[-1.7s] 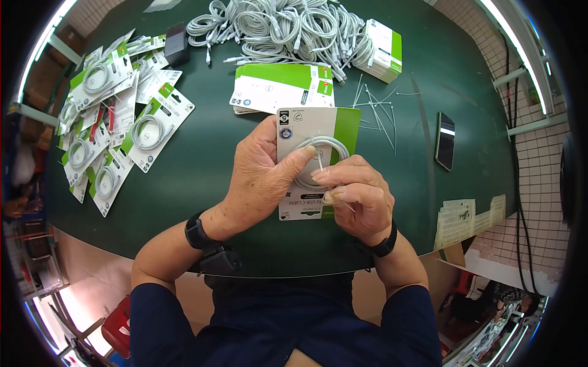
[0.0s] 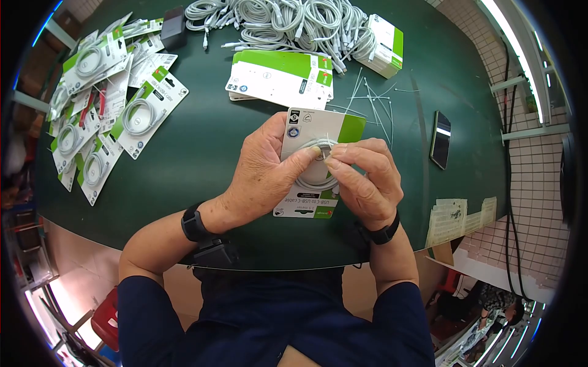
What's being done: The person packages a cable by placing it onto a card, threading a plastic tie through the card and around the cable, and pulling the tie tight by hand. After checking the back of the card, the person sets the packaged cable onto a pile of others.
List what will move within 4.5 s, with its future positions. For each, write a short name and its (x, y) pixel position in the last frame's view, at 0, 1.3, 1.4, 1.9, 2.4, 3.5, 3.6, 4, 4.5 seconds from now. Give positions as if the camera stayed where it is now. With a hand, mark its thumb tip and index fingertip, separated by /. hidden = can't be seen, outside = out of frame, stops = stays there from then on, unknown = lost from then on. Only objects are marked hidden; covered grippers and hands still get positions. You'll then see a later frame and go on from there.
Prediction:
green and white packaging card: (316, 163) (316, 163) (317, 164) (316, 164) (311, 167) (322, 182) (322, 183) (318, 182) (307, 185)
coiled white cable: (317, 164) (317, 164) (317, 165) (317, 167) (314, 168) (325, 186) (325, 187) (321, 184) (310, 188)
white zip tie: (325, 156) (324, 156) (324, 156) (328, 157) (326, 154) (334, 181) (334, 182) (327, 168) (327, 150)
left hand: (316, 149)/(314, 127) (316, 151)/(314, 128) (316, 151)/(314, 129) (317, 155)/(316, 132) (315, 155)/(315, 130) (326, 180)/(330, 152) (326, 180)/(330, 152) (326, 180)/(328, 152) (325, 174)/(315, 143)
right hand: (329, 162)/(330, 162) (328, 157)/(330, 157) (329, 155)/(331, 155) (335, 146)/(339, 144) (335, 148)/(337, 137) (344, 156)/(341, 156) (344, 156)/(341, 157) (331, 136)/(341, 140) (338, 128)/(350, 130)

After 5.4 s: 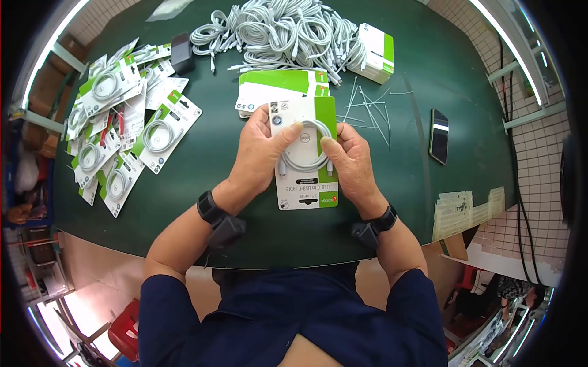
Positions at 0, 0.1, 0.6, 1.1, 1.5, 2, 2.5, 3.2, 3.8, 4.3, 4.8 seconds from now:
green and white packaging card: (306, 154) (313, 145) (318, 144) (334, 139) (264, 107) (113, 91) stops
coiled white cable: (305, 145) (316, 137) (318, 136) (338, 130) (258, 101) (106, 90) stops
white zip tie: (304, 122) (318, 114) hidden hidden hidden hidden hidden hidden hidden hidden hidden
coiled white cable: hidden hidden hidden hidden hidden hidden hidden (208, 23) (283, 78) (316, 137) (306, 145)
left hand: (300, 126)/(291, 105) (305, 130)/(292, 98) (327, 167)/(327, 150) (305, 165)/(291, 125) (238, 162)/(248, 154) (97, 103)/(95, 100) (210, 46)/(212, 35) (200, 17)/(197, 16) (263, 48)/(273, 50) (303, 113)/(313, 114) (317, 128)/(317, 113)
right hand: (324, 139)/(315, 134) (334, 130)/(323, 126) (337, 133)/(333, 128) (350, 127)/(339, 119) (342, 131)/(326, 120) (313, 145)/(304, 142) (303, 155)/(297, 154) (304, 157)/(299, 156) (315, 159)/(302, 159) (332, 163)/(309, 174) (346, 141)/(342, 125)

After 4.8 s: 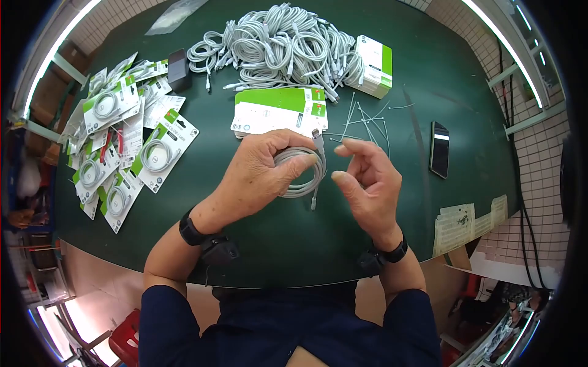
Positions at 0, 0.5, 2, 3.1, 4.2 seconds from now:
coiled white cable: (300, 172) (313, 169) (296, 177) (295, 170) (292, 181)
left hand: (310, 154)/(311, 137) (312, 151)/(309, 127) (294, 151)/(300, 149) (295, 157)/(293, 141) (290, 171)/(293, 156)
right hand: (340, 167)/(336, 149) (326, 165)/(315, 159) (308, 170)/(296, 172) (311, 162)/(305, 178) (305, 172)/(302, 188)

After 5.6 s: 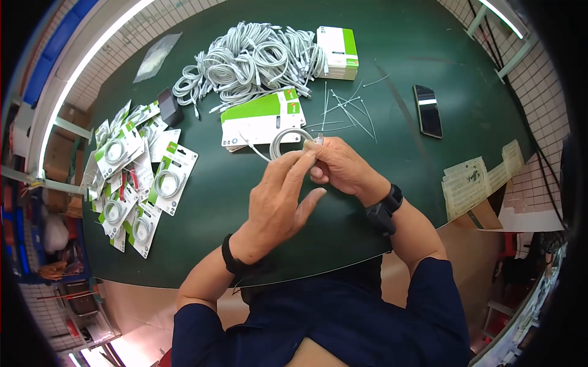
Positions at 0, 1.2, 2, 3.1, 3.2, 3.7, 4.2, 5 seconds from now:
coiled white cable: (292, 149) (284, 153) (296, 144) (321, 113) (321, 113) (328, 103) (287, 144) (278, 163)
green and white packaging card: (261, 119) (261, 119) (261, 119) (263, 112) (263, 109) (271, 140) (292, 176) (280, 176)
left hand: (308, 188)/(304, 147) (290, 184)/(297, 177) (289, 178)/(300, 170) (261, 144)/(259, 96) (262, 144)/(259, 94) (243, 152)/(248, 144) (281, 181)/(277, 174) (275, 190)/(286, 180)
right hand: (307, 140)/(304, 160) (298, 182)/(286, 162) (309, 171)/(311, 161) (327, 139)/(332, 130) (327, 139)/(332, 129) (333, 129)/(338, 119) (294, 167)/(294, 158) (292, 186)/(290, 178)

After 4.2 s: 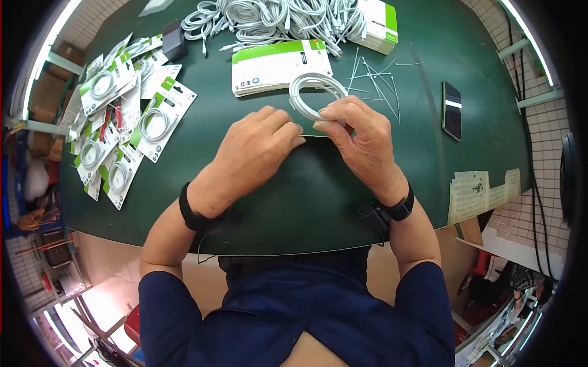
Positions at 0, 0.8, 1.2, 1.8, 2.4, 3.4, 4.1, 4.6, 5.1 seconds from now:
coiled white cable: (318, 97) (302, 117) (307, 110) (298, 115) (297, 118) (283, 106) stops
green and white packaging card: (311, 137) (295, 134) (305, 116) (297, 120) (295, 129) (291, 112) stops
left hand: (299, 139)/(297, 130) (290, 149)/(304, 140) (300, 141)/(309, 129) (291, 112)/(289, 104) (294, 110)/(299, 115) (277, 105)/(278, 96) stops
right hand: (318, 126)/(323, 116) (313, 149)/(315, 138) (314, 145)/(317, 130) (305, 152)/(300, 133) (310, 147)/(302, 133) (331, 121)/(331, 103) (382, 104)/(390, 103) (390, 101)/(395, 95) (369, 90)/(375, 92)

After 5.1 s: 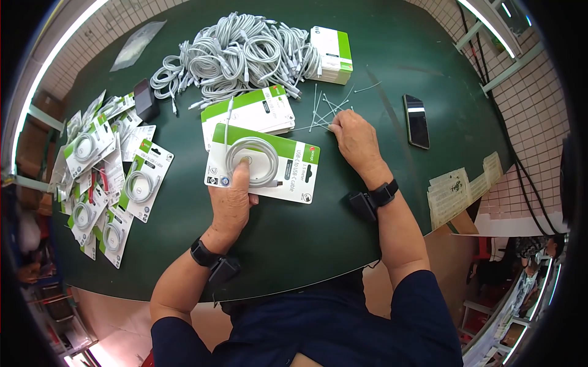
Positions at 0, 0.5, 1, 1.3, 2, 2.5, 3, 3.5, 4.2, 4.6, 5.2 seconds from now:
coiled white cable: (251, 162) (258, 179) (287, 221) (301, 228) (348, 275) (348, 295) (350, 298) (350, 293) (281, 190) (266, 134) (271, 138)
green and white packaging card: (263, 163) (265, 173) (284, 208) (288, 220) (300, 239) (301, 253) (302, 254) (301, 252) (274, 177) (273, 132) (272, 134)
white zip tie: (329, 125) (333, 122) (318, 135) (315, 140) (324, 153) (324, 215) (315, 212) (304, 224) (270, 217) (274, 174) (275, 189)
left hand: (245, 160)/(245, 150) (247, 174)/(242, 164) (282, 220)/(283, 197) (283, 221)/(287, 199) (285, 235)/(300, 222) (290, 249)/(307, 238) (289, 254)/(306, 244) (292, 248)/(306, 237) (277, 187)/(270, 169) (260, 134)/(253, 123) (266, 139)/(264, 129)
right hand: (331, 125)/(337, 126) (341, 119)/(343, 121) (319, 139)/(323, 143) (316, 143)/(318, 146) (319, 155)/(317, 152) (303, 224)/(310, 215) (299, 221)/(304, 212) (299, 227)/(297, 221) (327, 149)/(332, 135) (292, 179)/(281, 178) (279, 198)/(274, 200)

